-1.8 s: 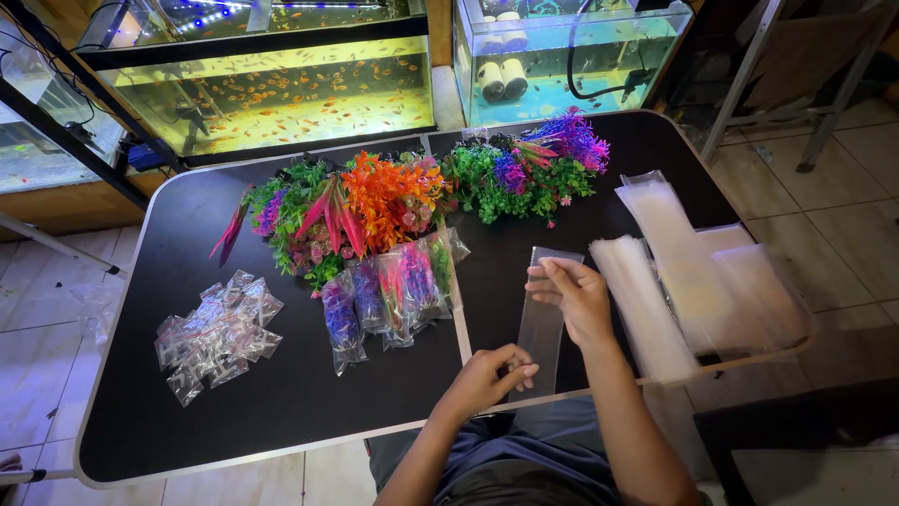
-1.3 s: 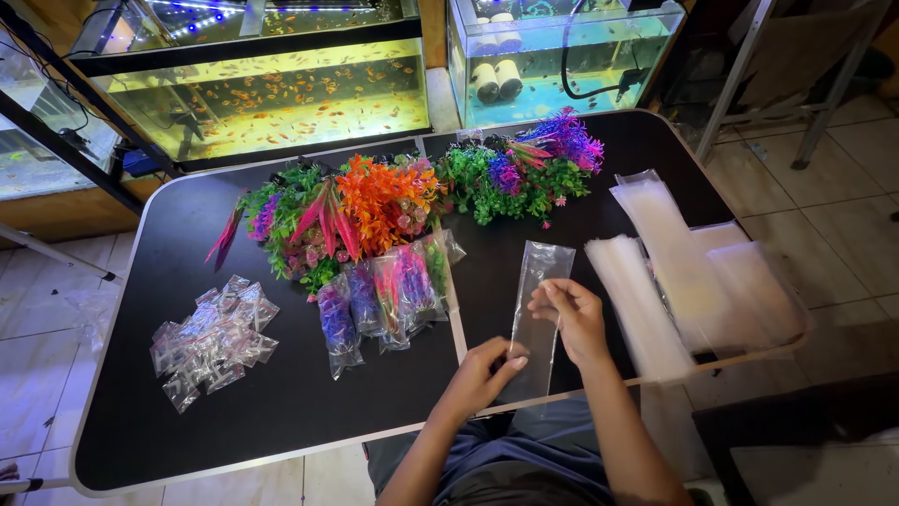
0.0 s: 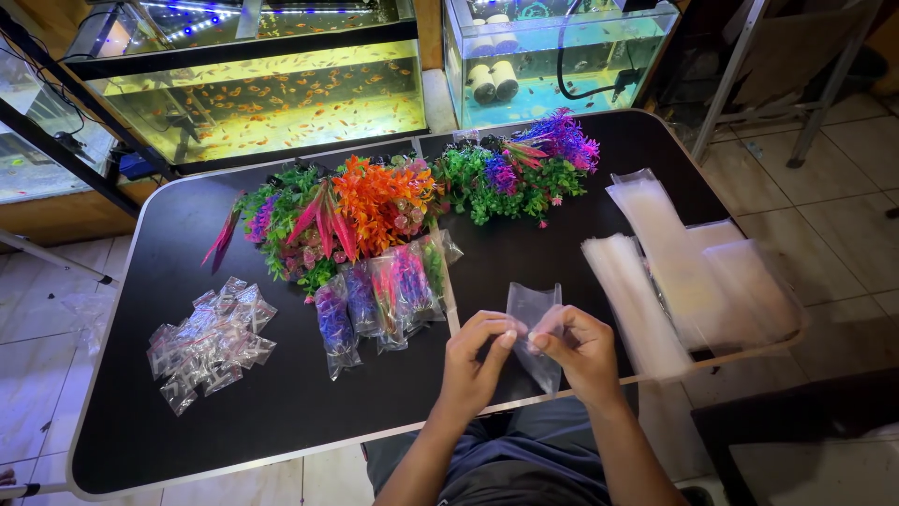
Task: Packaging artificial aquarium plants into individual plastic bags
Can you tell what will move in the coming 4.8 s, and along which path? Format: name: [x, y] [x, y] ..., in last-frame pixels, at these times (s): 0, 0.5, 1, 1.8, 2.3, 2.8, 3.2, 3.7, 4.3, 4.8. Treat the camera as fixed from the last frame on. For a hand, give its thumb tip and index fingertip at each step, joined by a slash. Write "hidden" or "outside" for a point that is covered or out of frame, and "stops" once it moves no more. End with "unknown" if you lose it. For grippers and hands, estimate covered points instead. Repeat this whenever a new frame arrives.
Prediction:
clear plastic bag: [535, 335] [552, 320] [563, 317] [569, 322] [558, 313] [550, 300] [539, 319] [539, 300] [531, 309] [534, 326]
left hand: [515, 330]/[526, 333] [551, 372]/[543, 340] [547, 372]/[545, 328] [530, 372]/[525, 355] [515, 362]/[523, 356] [510, 333]/[507, 297] [526, 311]/[518, 309] [523, 313]/[521, 302] [530, 316]/[512, 311] [520, 323]/[510, 323]
right hand: [529, 335]/[537, 342] [552, 327]/[561, 328] [567, 315]/[583, 318] [585, 307]/[602, 314] [600, 293]/[592, 295] [563, 303]/[578, 306] [546, 315]/[571, 302] [552, 306]/[554, 305] [541, 326]/[549, 317] [509, 356]/[513, 321]

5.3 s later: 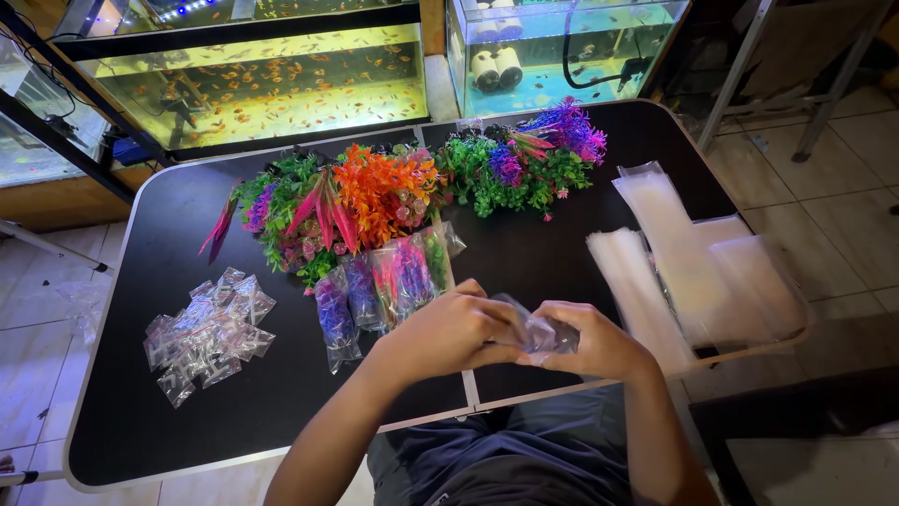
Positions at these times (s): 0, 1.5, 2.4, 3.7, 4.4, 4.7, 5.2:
clear plastic bag: [539, 332] [550, 329] [548, 315] [540, 333] [531, 331] [553, 317] [565, 314]
left hand: [531, 364]/[519, 355] [513, 341]/[539, 315] [514, 341]/[510, 335] [534, 351]/[529, 338] [524, 372]/[519, 342] [488, 275]/[494, 263] [484, 224]/[486, 207]
right hand: [531, 361]/[528, 333] [591, 369]/[574, 331] [600, 289]/[597, 316] [528, 383]/[514, 292] [516, 360]/[504, 329] [530, 339]/[530, 320] [519, 327]/[533, 307]

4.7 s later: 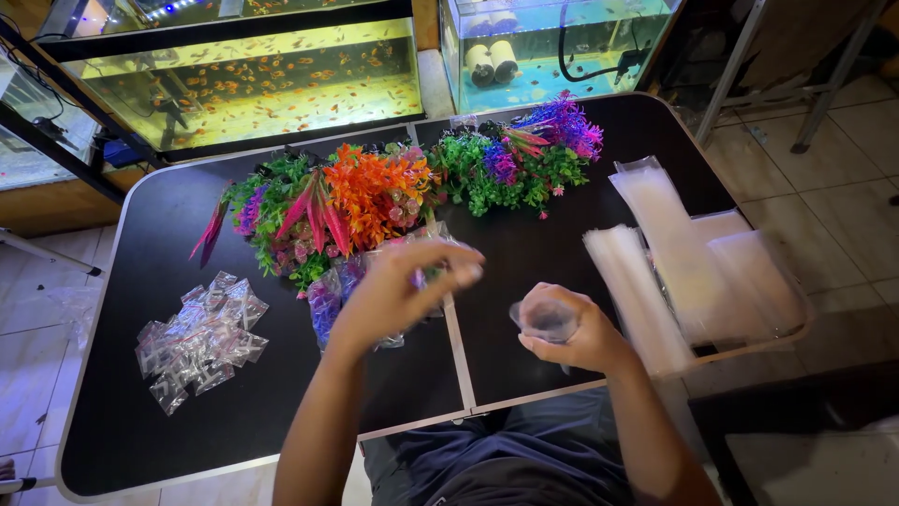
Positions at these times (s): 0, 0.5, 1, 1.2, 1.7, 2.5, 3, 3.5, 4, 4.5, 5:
clear plastic bag: [548, 319] [560, 315] [575, 306] [578, 306] [573, 307] [590, 311] [593, 314] [600, 312] [600, 309] [595, 306] [587, 304]
blue and magenta artificial plant: [500, 162] [500, 162] [500, 162] [509, 163] [511, 156] [520, 167] [491, 253] [513, 289] [508, 256] [502, 250] [485, 252]
left hand: [479, 279]/[485, 266] [479, 223]/[480, 206] [493, 170]/[508, 155] [495, 170]/[510, 157] [498, 156]/[501, 151] [510, 168]/[509, 170] [490, 262]/[479, 247] [516, 323]/[488, 247] [512, 273]/[499, 253] [497, 263]/[496, 226] [503, 273]/[497, 258]
right hand: [525, 341]/[524, 322] [513, 330]/[527, 310] [535, 318]/[550, 294] [539, 318]/[552, 295] [537, 319]/[549, 296] [550, 322]/[565, 298] [544, 327]/[564, 305] [550, 326]/[572, 305] [554, 323]/[575, 300] [548, 322]/[568, 298] [541, 321]/[560, 297]

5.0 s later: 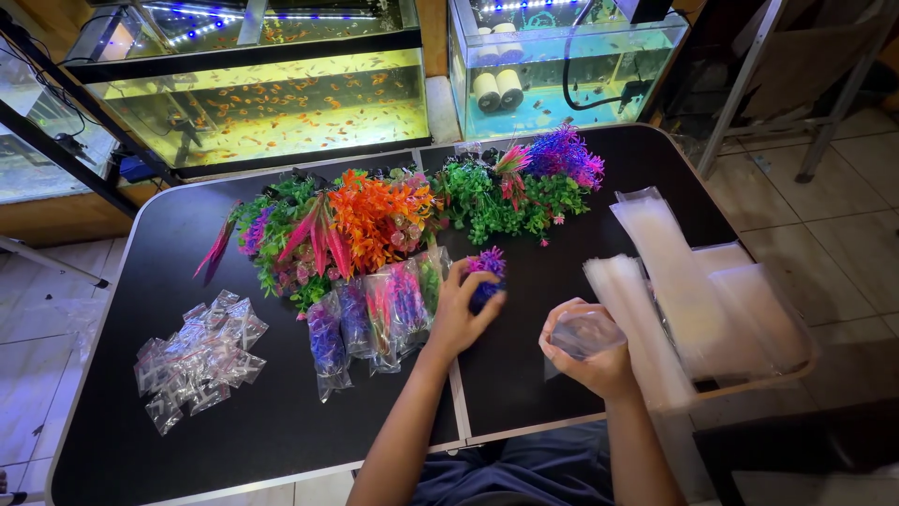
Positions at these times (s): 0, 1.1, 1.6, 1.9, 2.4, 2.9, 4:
clear plastic bag: [584, 335] [530, 333] [531, 336] [531, 335] [533, 336] [529, 336] [522, 354]
blue and magenta artificial plant: [485, 277] [518, 244] [534, 251] [533, 254] [536, 254] [534, 250] [538, 256]
left hand: [502, 298]/[497, 284] [540, 279]/[515, 254] [557, 286]/[541, 262] [554, 288]/[545, 266] [561, 284]/[549, 263] [558, 274]/[550, 253] [563, 286]/[547, 261]
right hand: [538, 349]/[558, 326] [501, 351]/[514, 316] [497, 349]/[511, 310] [496, 347]/[509, 311] [503, 353]/[514, 313] [500, 359]/[510, 313] [505, 346]/[524, 284]

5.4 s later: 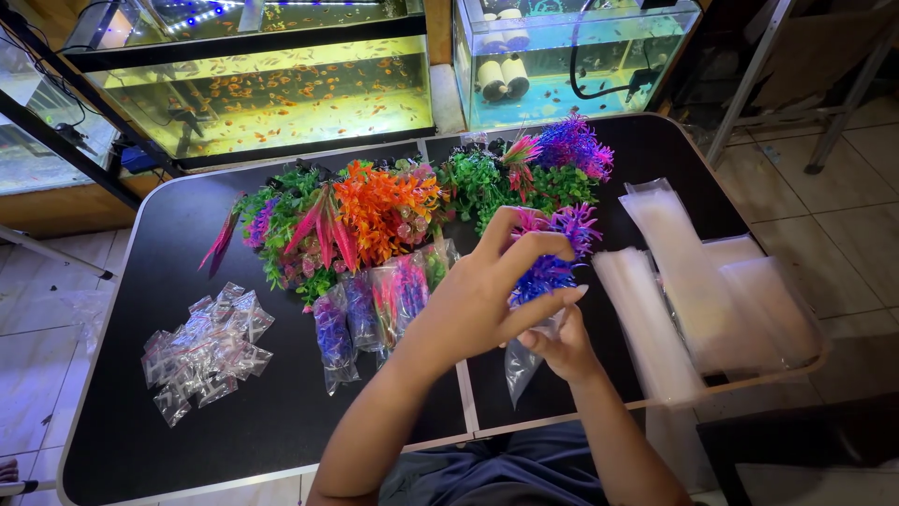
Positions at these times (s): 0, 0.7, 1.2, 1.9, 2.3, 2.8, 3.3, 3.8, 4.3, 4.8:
clear plastic bag: [525, 354] [523, 362] [521, 368] [542, 381] [548, 391] [547, 394] [512, 404] [496, 409] [510, 411] [505, 405]
blue and magenta artificial plant: [551, 256] [538, 257] [531, 256] [574, 272] [570, 288] [569, 291] [593, 307] [596, 306] [596, 309] [585, 317]
left hand: [574, 299]/[567, 255] [569, 277]/[551, 226] [569, 294]/[518, 191] [526, 330]/[531, 314] [520, 345]/[531, 339] [531, 350]/[528, 343] [522, 354]/[528, 353] [540, 388]/[541, 362] [535, 367]/[541, 348] [535, 381]/[540, 366]
right hand: [513, 338]/[513, 307] [522, 335]/[506, 310] [528, 334]/[505, 318] [563, 341]/[527, 300] [573, 348]/[521, 317] [565, 358]/[514, 317] [603, 359]/[528, 313] [569, 347]/[538, 321] [552, 357]/[541, 337] [553, 356]/[531, 339]

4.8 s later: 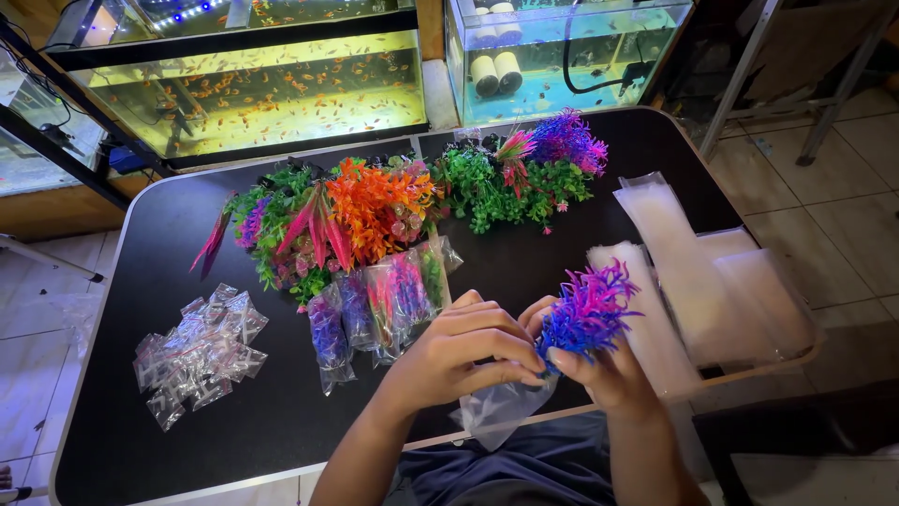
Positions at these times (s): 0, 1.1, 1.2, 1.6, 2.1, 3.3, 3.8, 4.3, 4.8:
clear plastic bag: [506, 405] [507, 417] [506, 421] [509, 414] [528, 402] [523, 382] [551, 370] [544, 384] [570, 372]
blue and magenta artificial plant: [584, 315] [560, 309] [561, 312] [568, 310] [568, 289] [566, 298] [572, 292] [555, 295] [562, 294]
left hand: [536, 380]/[540, 365] [536, 361]/[534, 351] [535, 358]/[531, 348] [517, 345]/[530, 344] [542, 371]/[544, 354] [540, 361]/[540, 340] [552, 352]/[553, 344] [521, 339]/[520, 324] [552, 357]/[541, 346]
right hand: [553, 354]/[530, 337] [537, 350]/[538, 314] [531, 351]/[527, 329] [563, 346]/[550, 328] [557, 327]/[554, 305] [551, 339]/[553, 309] [561, 332]/[567, 301] [577, 349]/[570, 303] [581, 339]/[589, 329]

